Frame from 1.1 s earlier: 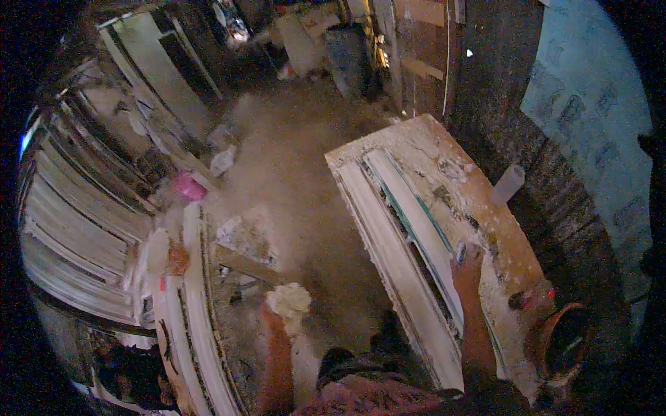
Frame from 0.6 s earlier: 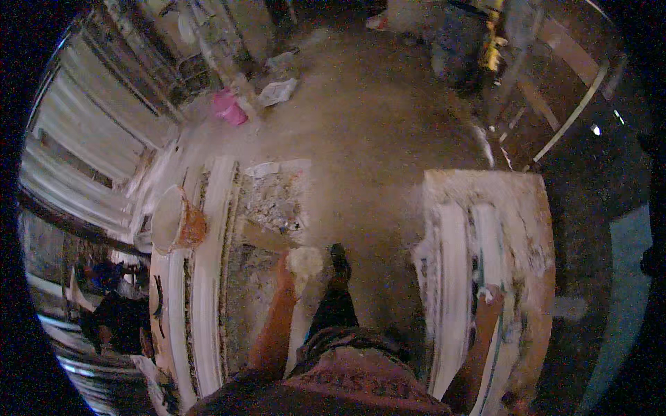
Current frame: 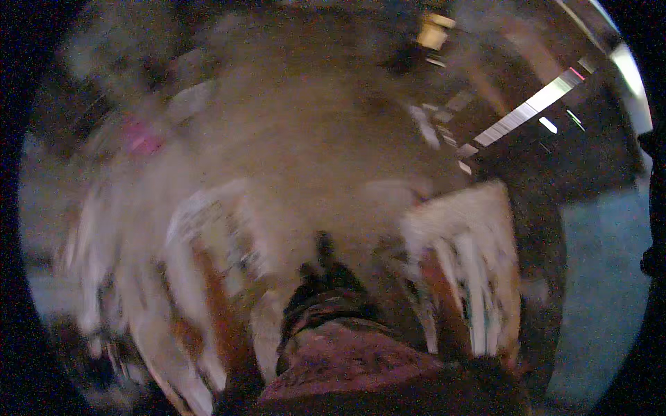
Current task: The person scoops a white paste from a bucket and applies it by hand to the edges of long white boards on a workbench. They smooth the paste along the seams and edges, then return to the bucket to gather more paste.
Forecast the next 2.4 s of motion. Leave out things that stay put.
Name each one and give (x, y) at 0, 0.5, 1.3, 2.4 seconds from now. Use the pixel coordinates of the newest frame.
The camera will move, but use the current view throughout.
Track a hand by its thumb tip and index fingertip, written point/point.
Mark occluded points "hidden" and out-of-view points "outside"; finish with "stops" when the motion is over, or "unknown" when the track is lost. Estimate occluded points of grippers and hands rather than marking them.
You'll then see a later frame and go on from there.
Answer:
small metal scraper: hidden hidden (394, 226) (220, 197)
left hand: (223, 248)/(229, 242) (216, 216)/(211, 216) (189, 252)/(173, 251) (186, 227)/(187, 240)
right hand: (416, 258)/(420, 250) (360, 258)/(368, 251) (387, 227)/(395, 222) (231, 195)/(230, 188)

